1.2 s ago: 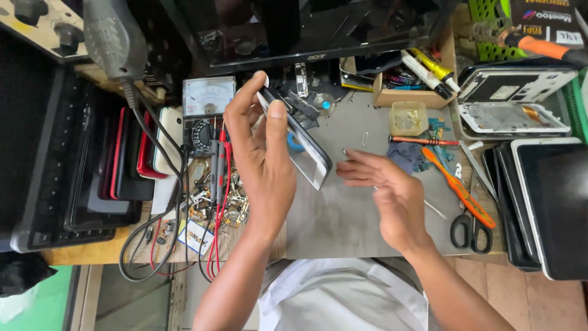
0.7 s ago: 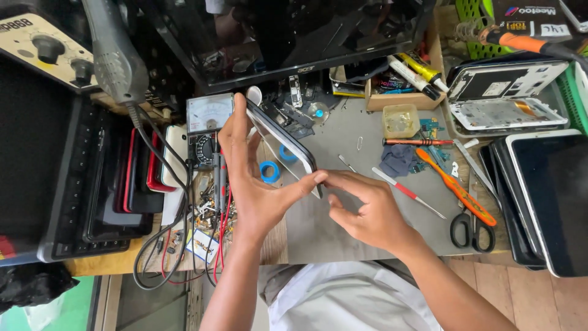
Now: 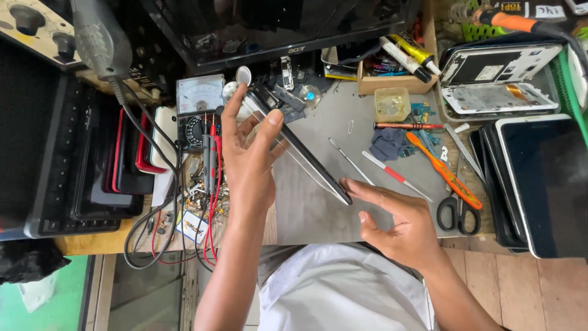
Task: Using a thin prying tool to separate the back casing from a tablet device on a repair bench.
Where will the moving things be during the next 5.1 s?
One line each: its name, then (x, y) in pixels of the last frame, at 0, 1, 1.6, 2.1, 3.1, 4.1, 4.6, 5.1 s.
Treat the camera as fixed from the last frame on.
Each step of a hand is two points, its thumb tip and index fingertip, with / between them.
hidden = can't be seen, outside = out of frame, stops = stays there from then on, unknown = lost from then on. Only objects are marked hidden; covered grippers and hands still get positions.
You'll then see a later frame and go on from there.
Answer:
black Lenovo tablet body: (296, 152) (287, 157) (285, 159) (267, 158) (217, 183) (169, 236) (166, 242) (170, 249)
black tablet back cover with copper patch: (300, 146) (291, 151) (297, 145) (300, 143) (330, 127) (319, 142) (306, 148) (321, 111)
left hand: (275, 114)/(243, 87) (273, 133)/(229, 96) (271, 137)/(232, 95) (238, 163)/(226, 109) (169, 218)/(183, 138) (107, 201)/(161, 172) (115, 205)/(162, 177) (114, 217)/(160, 186)
right hand: (363, 214)/(351, 183) (351, 199)/(343, 179) (354, 196)/(348, 176) (354, 197)/(349, 177) (381, 171)/(379, 156) (383, 131)/(371, 127) (358, 113)/(345, 117) (379, 69)/(367, 73)

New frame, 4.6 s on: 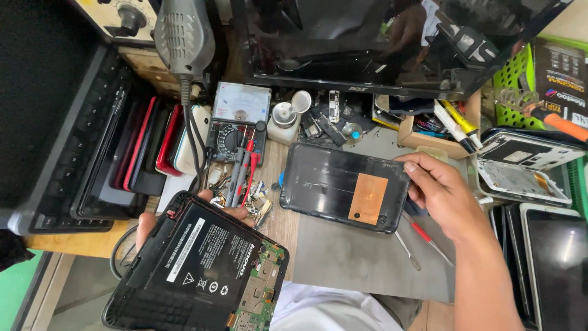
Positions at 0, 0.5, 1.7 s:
black Lenovo tablet body: (200, 271) (200, 279) (247, 258)
black tablet back cover with copper patch: (345, 187) (372, 156) (391, 173)
left hand: (146, 217)/(209, 195) (139, 230)/(202, 203) (185, 270)/(211, 180)
right hand: (410, 167)/(393, 166) (447, 134)/(431, 133) (469, 151)/(449, 150)

